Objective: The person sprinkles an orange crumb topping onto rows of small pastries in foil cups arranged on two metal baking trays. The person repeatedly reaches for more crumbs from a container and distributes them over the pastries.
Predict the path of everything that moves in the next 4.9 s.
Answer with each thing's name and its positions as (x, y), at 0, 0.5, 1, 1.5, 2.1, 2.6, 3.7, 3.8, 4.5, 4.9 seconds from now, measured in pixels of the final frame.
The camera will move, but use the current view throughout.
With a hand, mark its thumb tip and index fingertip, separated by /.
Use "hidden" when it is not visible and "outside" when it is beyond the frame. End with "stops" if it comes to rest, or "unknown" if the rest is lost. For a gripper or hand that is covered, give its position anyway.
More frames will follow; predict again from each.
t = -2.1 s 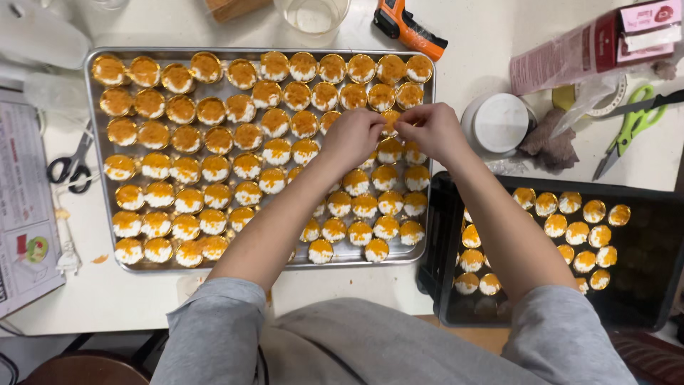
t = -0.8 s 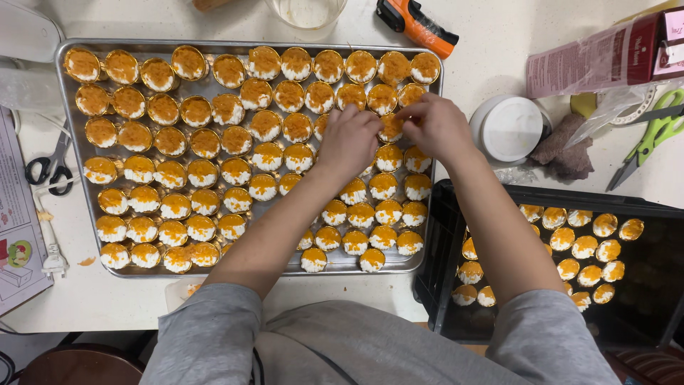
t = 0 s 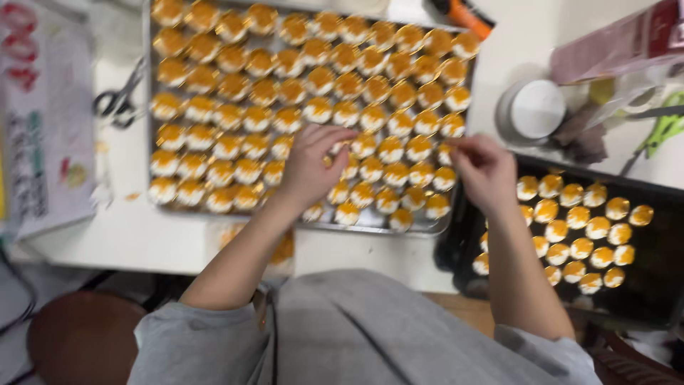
pinch of orange crumb topping: hidden hidden (260, 246) (261, 255) (264, 261) (270, 261) (412, 214) (439, 190) (473, 109) (470, 107)
left hand: (344, 151)/(350, 137) (179, 246)/(174, 230) (254, 255)/(258, 238) (249, 266)/(253, 253) (259, 266)/(262, 261) (265, 261)/(268, 259) (405, 218)/(408, 219) (432, 198)/(435, 201) (470, 115)/(461, 114) (462, 112)/(455, 115)
right hand: (453, 153)/(450, 148) (279, 258)/(280, 252) (264, 251)/(265, 247) (268, 257)/(268, 256) (268, 265)/(267, 262) (273, 268)/(273, 264) (417, 217)/(416, 218) (444, 198)/(442, 199) (478, 117)/(477, 117) (477, 116)/(474, 113)

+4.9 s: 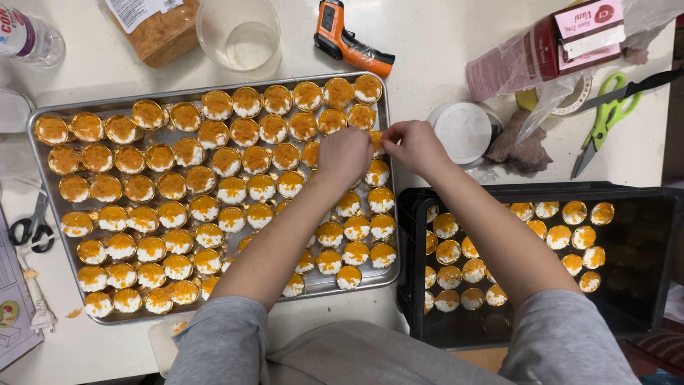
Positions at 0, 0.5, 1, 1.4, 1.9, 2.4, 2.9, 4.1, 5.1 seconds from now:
left hand: (368, 145)/(363, 149) (364, 151)/(359, 143) (349, 148)/(352, 148) (367, 156)/(365, 154) (361, 158)/(364, 146) (364, 159)/(367, 146) (371, 188)/(376, 172) (153, 343)/(156, 331) (176, 351)/(179, 334)
right hand: (385, 144)/(385, 140) (385, 143)/(384, 138) (387, 147)/(382, 138) (389, 143)/(383, 134) (385, 152)/(378, 146) (391, 151)/(382, 143) (417, 166)/(414, 154) (226, 328)/(224, 320) (223, 322)/(227, 314)

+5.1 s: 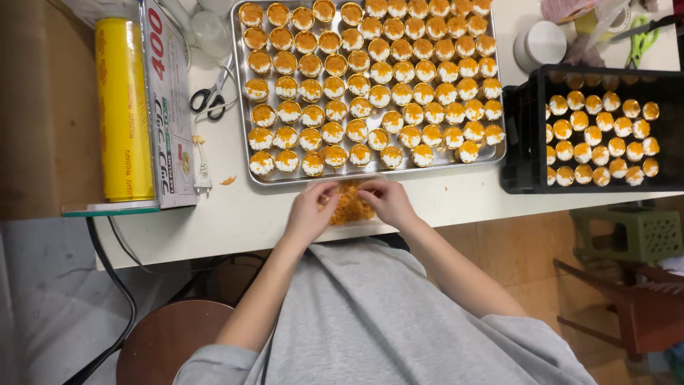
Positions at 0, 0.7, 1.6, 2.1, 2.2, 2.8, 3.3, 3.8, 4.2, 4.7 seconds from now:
pinch of orange crumb topping: hidden (364, 197) (402, 194) (509, 102) (524, 73) (511, 30) (511, 29) (512, 30) (523, 29) hidden
left hand: (337, 198)/(337, 187) (363, 206)/(358, 195) (399, 194)/(398, 189) (508, 104)/(504, 103) (521, 71)/(518, 69) (511, 34)/(510, 30) (505, 42)/(506, 29) (505, 40)/(508, 36) (510, 57)/(515, 48) (429, 127)/(427, 118)
right hand: (360, 194)/(360, 190) (370, 198)/(367, 199) (402, 197)/(400, 196) (511, 108)/(506, 109) (527, 77)/(522, 78) (515, 37)/(510, 35) (519, 34)/(515, 28) (522, 35)/(514, 32) (541, 30)/(539, 17) (511, 150)/(506, 148)

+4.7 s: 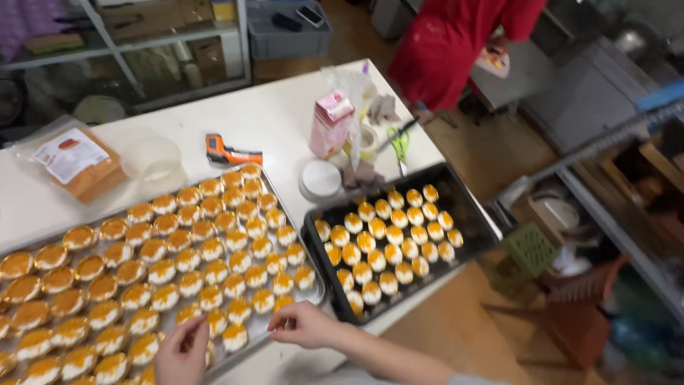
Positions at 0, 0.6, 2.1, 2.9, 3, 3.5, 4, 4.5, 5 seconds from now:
left hand: (206, 330)/(202, 320) (185, 363)/(184, 351) (198, 379)/(198, 365) outside outside outside outside outside outside
right hand: (274, 340)/(274, 334) outside/(225, 384) outside outside outside outside outside outside outside

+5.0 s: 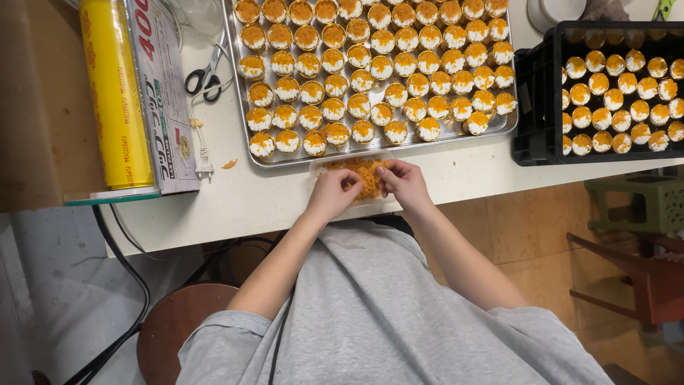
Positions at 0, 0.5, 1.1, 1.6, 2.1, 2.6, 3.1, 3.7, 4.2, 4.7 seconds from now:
pinch of orange crumb topping: hidden hidden hidden (363, 182) (371, 183) (411, 156) (519, 68) (520, 22) stops
left hand: (362, 185)/(359, 178) (358, 176)/(357, 177) (360, 179)/(359, 180) (360, 183)/(361, 187) (364, 183)/(368, 185) (401, 164)/(403, 162) (512, 75)/(511, 76) (520, 23)/(512, 28) (515, 24)/(511, 23) (517, 23)/(520, 13)
right hand: (378, 169)/(375, 173) (380, 173)/(377, 175) (375, 182)/(373, 183) (369, 181)/(365, 184) (381, 182)/(376, 183) (415, 161)/(409, 162) (527, 71)/(520, 72) (529, 28)/(524, 29) (528, 24)/(523, 22) (533, 24)/(529, 23)

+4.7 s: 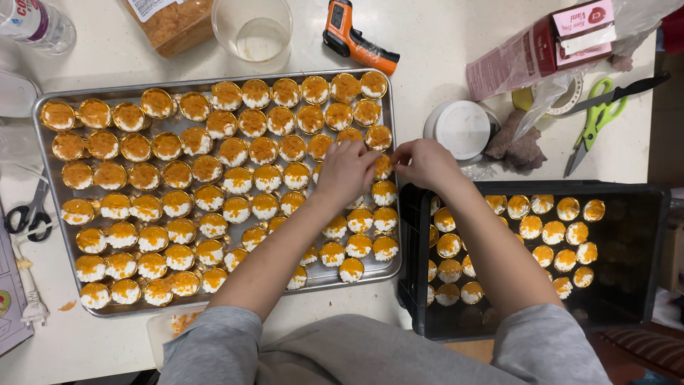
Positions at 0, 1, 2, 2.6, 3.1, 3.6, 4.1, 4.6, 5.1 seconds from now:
pinch of orange crumb topping: hidden hidden hidden hidden (200, 337) (206, 346) (211, 342) (214, 333) (204, 341)
left hand: (374, 169)/(379, 156) (371, 185)/(375, 170) (182, 311)/(177, 299) (129, 361)/(124, 348) (191, 343)/(190, 327) (197, 357)/(199, 345) (199, 360)/(199, 348) (205, 349)/(206, 329) (198, 344)/(205, 337)
right hand: (395, 168)/(394, 162) (390, 163)/(389, 155) (297, 326)/(294, 319) (195, 348)/(195, 333) (206, 346)/(213, 334) (211, 344)/(213, 341) (218, 338)/(221, 336) (218, 337)/(216, 333) (206, 346)/(207, 342)

